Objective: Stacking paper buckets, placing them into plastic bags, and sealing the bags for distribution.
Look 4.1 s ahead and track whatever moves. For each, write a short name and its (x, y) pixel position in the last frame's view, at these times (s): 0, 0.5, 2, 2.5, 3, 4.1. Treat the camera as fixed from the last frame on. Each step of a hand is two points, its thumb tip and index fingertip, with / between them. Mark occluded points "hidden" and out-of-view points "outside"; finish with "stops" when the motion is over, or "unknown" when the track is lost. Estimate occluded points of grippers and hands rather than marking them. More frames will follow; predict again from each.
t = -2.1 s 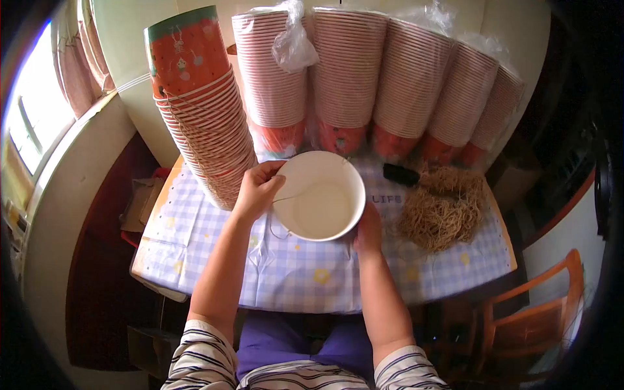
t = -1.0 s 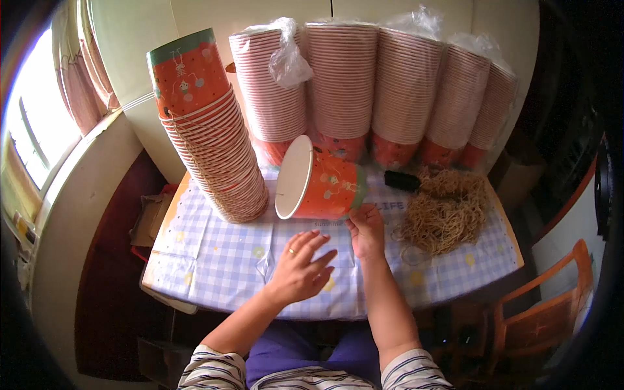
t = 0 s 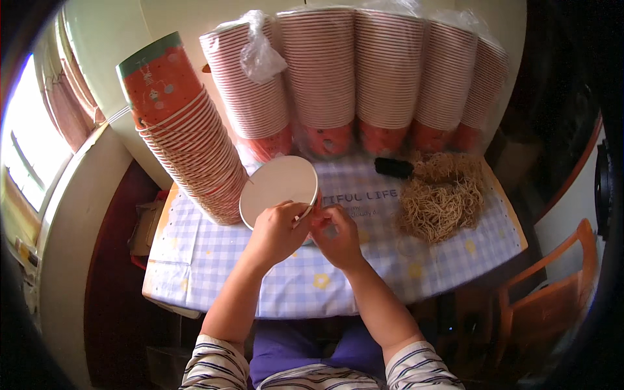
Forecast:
left hand: (309, 217)/(310, 215) (307, 221)/(313, 205) (320, 212)/(311, 211) (317, 213)/(315, 203) (319, 212)/(324, 198) (250, 198)/(253, 192)
right hand: (312, 225)/(317, 215) (314, 220)/(320, 215) (317, 216)/(315, 216) (316, 218)/(315, 218) (316, 216)/(316, 218) (326, 220)/(333, 206)

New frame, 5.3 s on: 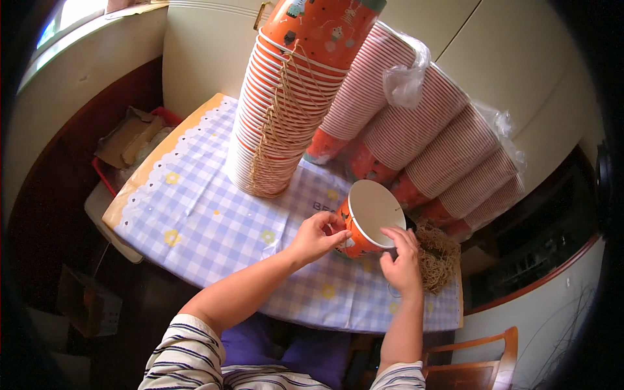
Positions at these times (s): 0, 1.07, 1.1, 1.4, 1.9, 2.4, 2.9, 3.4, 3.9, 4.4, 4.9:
orange paper bucket with twine handle: (371, 218) (372, 215) (372, 215) (372, 214) (372, 215) (373, 213) (370, 217) (368, 215) (363, 203) (362, 198) (440, 171)
left hand: (350, 234)/(343, 230) (351, 233)/(345, 234) (351, 233)/(345, 234) (349, 234)/(345, 236) (349, 235)/(344, 235) (349, 235)/(344, 234) (337, 229)/(333, 207) (358, 241)/(361, 228) (341, 230)/(335, 220) (339, 225)/(331, 218) (312, 218)/(311, 202)
right hand: (387, 250)/(386, 231) (365, 239)/(365, 229) (363, 238)/(364, 229) (357, 232)/(361, 224) (356, 230)/(361, 230) (356, 230)/(362, 227) (405, 240)/(408, 234) (383, 235)/(373, 231) (375, 235)/(365, 233) (372, 239)/(368, 237) (444, 226)/(445, 223)

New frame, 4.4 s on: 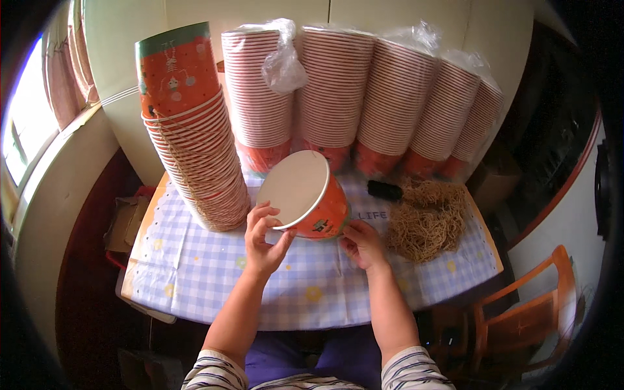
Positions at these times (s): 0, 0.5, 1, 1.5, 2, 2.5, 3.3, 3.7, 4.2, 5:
orange paper bucket with twine handle: (303, 196) (345, 135) outside (184, 32) (180, 50) (178, 64) (178, 68) stops
left hand: (293, 230)/(280, 227) (267, 233)/(258, 221) (275, 240)/(268, 229) (280, 241)/(273, 231) unknown
right hand: (346, 227)/(344, 226) (395, 187)/(397, 182) outside outside outside (225, 11)/(218, 15) (222, 19)/(217, 19) (221, 20)/(214, 19) (209, 31)/(196, 24) (307, 69)/(328, 74)

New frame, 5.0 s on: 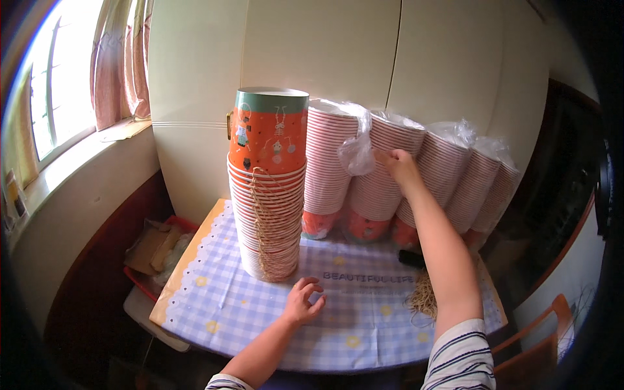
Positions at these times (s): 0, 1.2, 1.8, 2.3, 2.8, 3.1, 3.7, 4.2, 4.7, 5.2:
left hand: (324, 297)/(320, 290) (317, 297)/(313, 292) (313, 298)/(311, 295) (312, 300)/(310, 296) (312, 296)/(309, 293) (315, 295)/(312, 292) (313, 294)/(309, 291) (311, 293)/(307, 289) (310, 301)/(308, 298) (316, 300)/(315, 298)
right hand: (371, 154)/(383, 157) (456, 159)/(465, 157) (422, 154)/(431, 139) (412, 173)/(415, 165) (360, 283)/(365, 272) (351, 298)/(357, 288) (353, 296)/(359, 289) (352, 296)/(358, 290) (464, 202)/(463, 202) (468, 152)/(468, 151)

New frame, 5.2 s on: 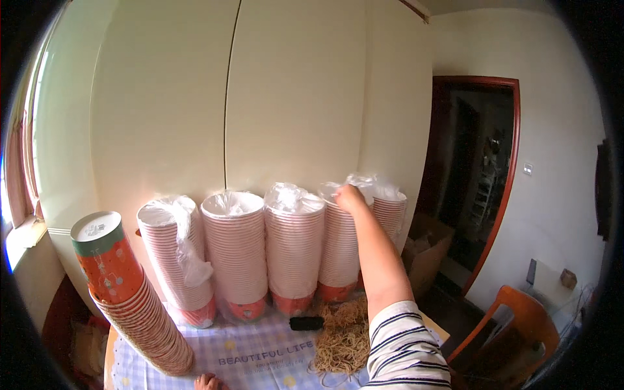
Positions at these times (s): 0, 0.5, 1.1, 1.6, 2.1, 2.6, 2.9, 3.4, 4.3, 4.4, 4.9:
empty clear plastic bag: hidden hidden hidden (106, 354) (106, 354) (106, 354) (106, 354) (66, 315) outside outside outside
left hand: (223, 385)/(221, 383) (221, 386)/(220, 384) (227, 386)/(224, 382) (228, 377)/(222, 373) (98, 367)/(99, 367) (114, 379)/(112, 376) (110, 369)/(108, 366) (46, 287)/(45, 284) (54, 306)/(68, 303) (86, 316)/(99, 309) outside
right hand: (334, 199)/(336, 196) (374, 188)/(379, 186) (385, 205)/(389, 196) (261, 351)/(259, 345) (260, 381)/(257, 375) (264, 387)/(262, 379) (262, 388)/(260, 378) (264, 389)/(259, 380) outside/(163, 376) outside/(150, 381) (232, 356)/(233, 350)

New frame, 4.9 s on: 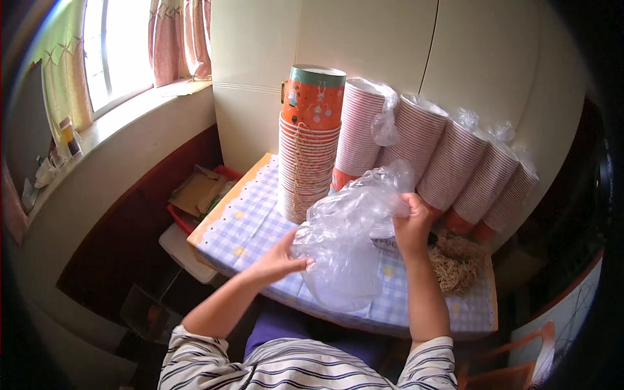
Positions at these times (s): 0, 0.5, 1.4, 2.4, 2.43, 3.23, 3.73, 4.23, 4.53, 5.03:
empty clear plastic bag: (346, 232) (350, 254) (369, 244) (331, 279) (328, 280) (357, 233) (372, 138) (337, 165) (360, 198) (376, 251)
left hand: (312, 254)/(306, 224) (290, 243)/(297, 244) (307, 248)/(315, 218) (274, 267)/(276, 253) (265, 268)/(267, 257) (298, 221)/(290, 225) (314, 164)/(318, 154) (257, 137)/(264, 132) (224, 147)/(239, 154) (195, 214)/(195, 214)
right hand: (395, 202)/(397, 199) (419, 221)/(421, 216) (407, 232)/(403, 229) (300, 336)/(294, 330) (297, 339)/(290, 331) (410, 207)/(412, 215) (452, 124)/(431, 125) (400, 175)/(408, 196) (425, 175)/(422, 195) (413, 230)/(406, 229)

